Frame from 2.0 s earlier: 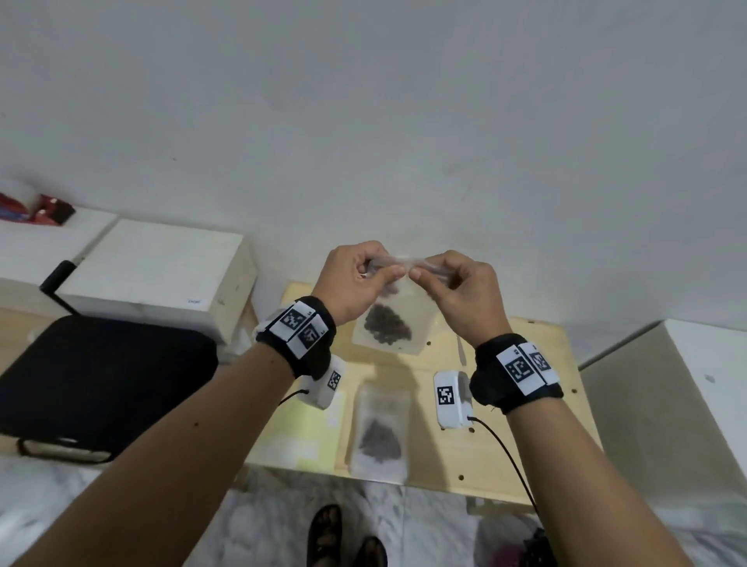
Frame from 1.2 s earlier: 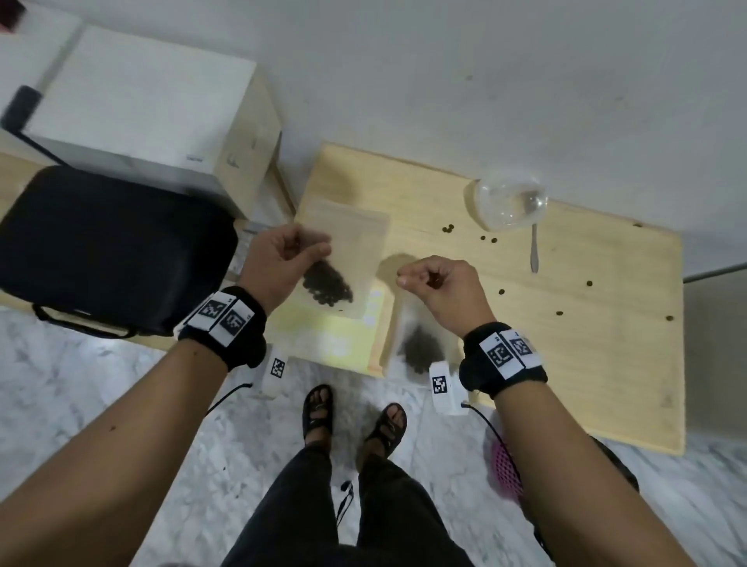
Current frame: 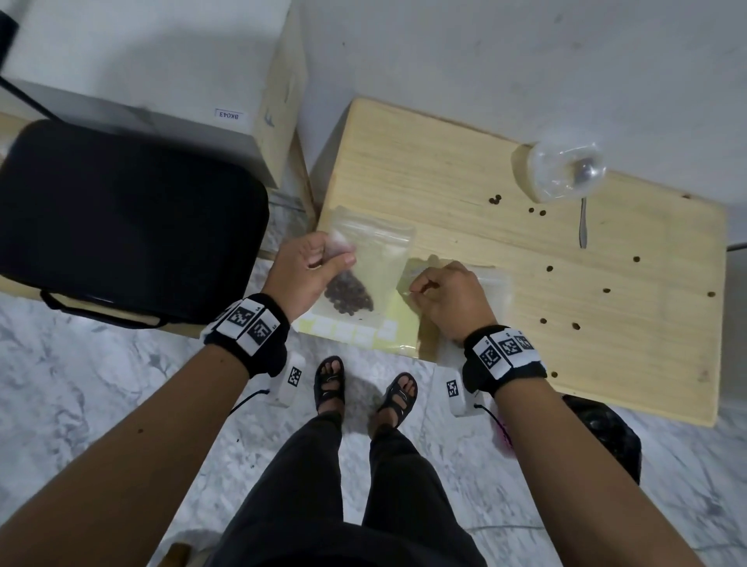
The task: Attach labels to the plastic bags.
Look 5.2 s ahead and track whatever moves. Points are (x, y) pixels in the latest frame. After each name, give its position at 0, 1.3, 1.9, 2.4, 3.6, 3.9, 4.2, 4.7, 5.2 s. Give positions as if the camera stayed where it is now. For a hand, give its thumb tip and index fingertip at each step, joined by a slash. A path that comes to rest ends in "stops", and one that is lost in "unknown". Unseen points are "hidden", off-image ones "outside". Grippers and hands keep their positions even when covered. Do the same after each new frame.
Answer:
clear zip bag of coffee beans: (362, 269) (498, 207) (426, 217) (376, 250) (366, 252) (362, 257) (359, 263) (367, 259) (416, 216)
small white label: hidden (524, 143) (445, 178) (387, 231) (374, 232) (369, 237) (367, 243) (375, 238) (424, 187)
left hand: (350, 258)/(350, 253) (510, 149)/(500, 144) (430, 161)/(418, 183) (374, 224)/(369, 236) (362, 231)/(346, 243) (358, 233)/(347, 246) (357, 238)/(353, 249) (363, 231)/(361, 248) (412, 187)/(398, 206)
right hand: (414, 296)/(414, 292) (537, 147)/(545, 131) (491, 220)/(502, 202) (413, 285)/(411, 287) (402, 298)/(400, 288) (397, 299)/(396, 297) (399, 299)/(399, 291) (422, 251)/(418, 248) (440, 187)/(443, 200)

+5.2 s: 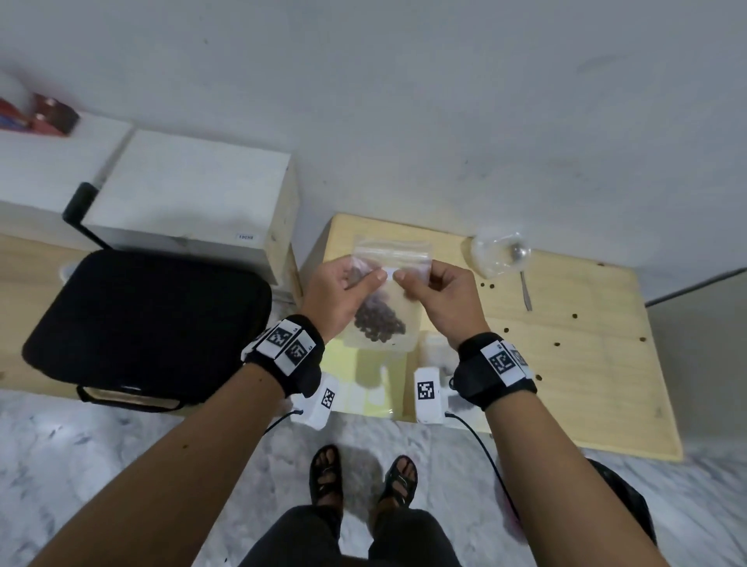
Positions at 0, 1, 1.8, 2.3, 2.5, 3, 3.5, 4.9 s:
clear zip bag of coffee beans: (386, 295) (371, 267) (357, 253) stops
clear zip bag of coffee beans: (441, 362) (441, 362) (441, 362) (441, 362) (441, 362) (455, 377) (464, 378) (327, 319)
small white label: (390, 275) (371, 242) (360, 239) stops
left hand: (381, 275)/(372, 289) (360, 275)/(339, 245) (351, 265)/(332, 240) (382, 289)/(366, 272) (424, 341)/(412, 323) (448, 396)/(423, 353) (455, 386)/(431, 362) (326, 346)/(308, 315)
right hand: (400, 274)/(405, 282) (383, 260)/(389, 264) (362, 261)/(382, 238) (419, 285)/(434, 265) (468, 329)/(479, 317) (469, 392)/(482, 369) (474, 390)/(490, 373) (387, 368)/(386, 367)

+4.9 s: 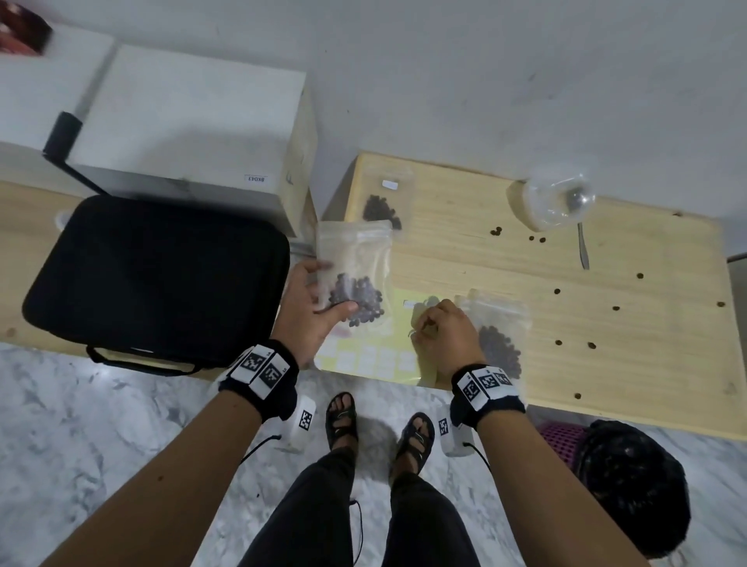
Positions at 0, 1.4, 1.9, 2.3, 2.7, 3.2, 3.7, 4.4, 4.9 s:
clear zip bag of coffee beans: (354, 278) outside outside outside outside outside (431, 146) (388, 198) (388, 204)
small white label: hidden outside outside outside outside outside (430, 124) (391, 187) (389, 189)
left hand: (352, 309)/(331, 273) outside outside outside outside outside (422, 181)/(394, 117) (382, 223)/(359, 174) (406, 239)/(385, 210)

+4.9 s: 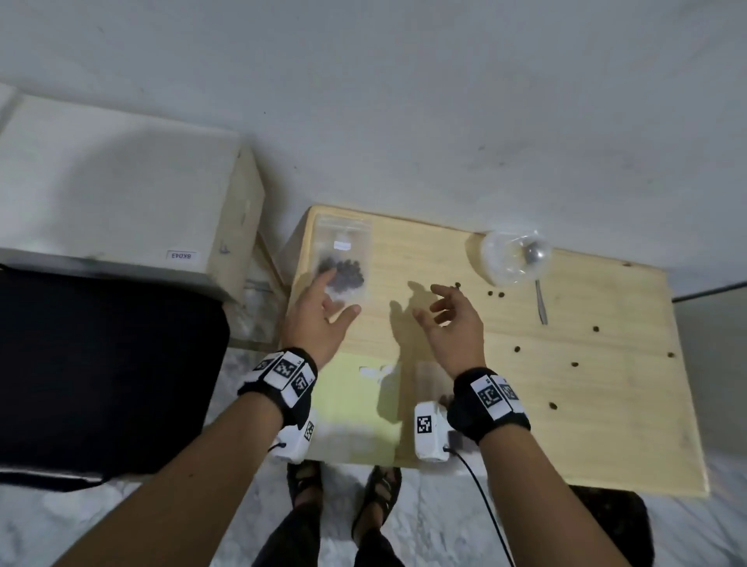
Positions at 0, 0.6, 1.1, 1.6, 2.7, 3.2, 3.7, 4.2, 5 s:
clear zip bag of coffee beans: (438, 395) (459, 410) (435, 407) (293, 378) (431, 286) hidden hidden hidden (472, 226)
small white label: hidden hidden hidden hidden (488, 257) hidden hidden hidden (473, 176)
left hand: (358, 306)/(337, 273) (449, 409)/(431, 396) (425, 403)/(405, 385) (287, 390)/(269, 372) (422, 280)/(430, 229) unknown
right hand: (419, 310)/(433, 290) (483, 406)/(494, 404) (466, 385)/(464, 388) (371, 372)/(367, 364) (519, 247)/(527, 246) unknown

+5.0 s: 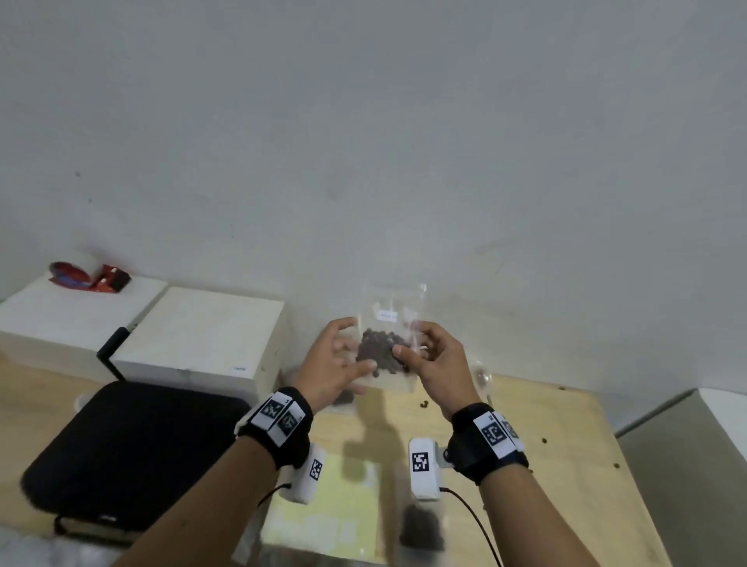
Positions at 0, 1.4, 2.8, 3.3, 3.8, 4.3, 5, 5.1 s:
clear zip bag of coffee beans: (386, 336) (336, 378) stops
clear zip bag of coffee beans: (421, 520) (421, 520) (332, 456) (305, 444) (324, 420) (359, 338) (350, 283) (347, 282)
small white label: (386, 316) (337, 366) stops
small white label: hidden hidden hidden (368, 477) (375, 430) (367, 319) (351, 257) (349, 255)
left hand: (375, 366)/(357, 323) (351, 414)/(338, 388) (328, 487)/(302, 436) (302, 477)/(279, 426) (323, 451)/(300, 396) (355, 369)/(339, 326) (348, 259)/(347, 250) (341, 255)/(343, 250)
right hand: (390, 348)/(404, 328) (406, 434)/(413, 424) (388, 475)/(380, 472) (377, 486)/(374, 485) (384, 431)/(383, 430) (374, 319)/(373, 317) (360, 260)/(361, 255) (358, 257)/(359, 252)

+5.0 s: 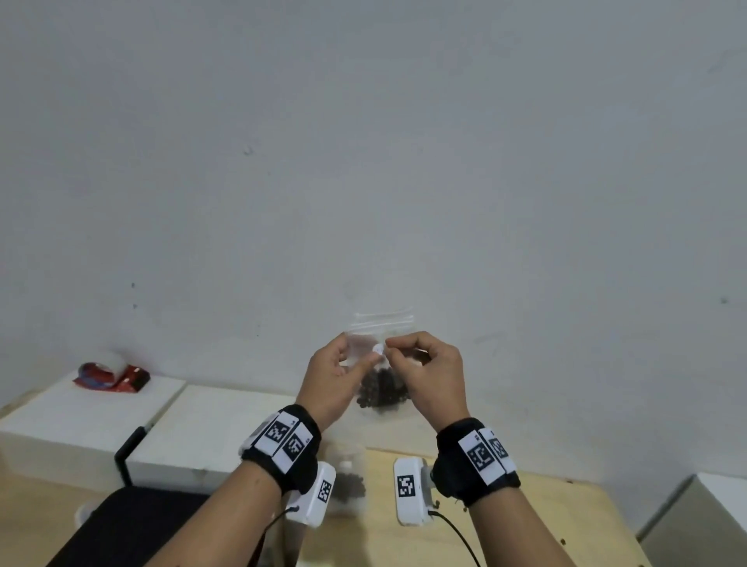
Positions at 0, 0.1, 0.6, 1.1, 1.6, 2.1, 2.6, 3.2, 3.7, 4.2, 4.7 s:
clear zip bag of coffee beans: (383, 368) (381, 368) (366, 365) (350, 379) (355, 428) (348, 473) stops
small white label: (379, 348) (378, 346) (364, 347) (354, 359) (356, 410) (347, 456) stops
left hand: (378, 349)/(378, 343) (373, 347)/(374, 343) (357, 344)/(358, 343) (343, 354)/(344, 354) (349, 453)/(333, 407) (343, 487)/(325, 451) (335, 481)/(314, 455) outside outside outside/(358, 551) outside/(293, 549)
right hand: (388, 350)/(389, 346) (387, 348)/(388, 344) (369, 345)/(386, 337) (356, 380)/(364, 371) (363, 440)/(379, 405) (356, 487)/(370, 453) (362, 488)/(378, 461) outside outside outside/(420, 561) outside

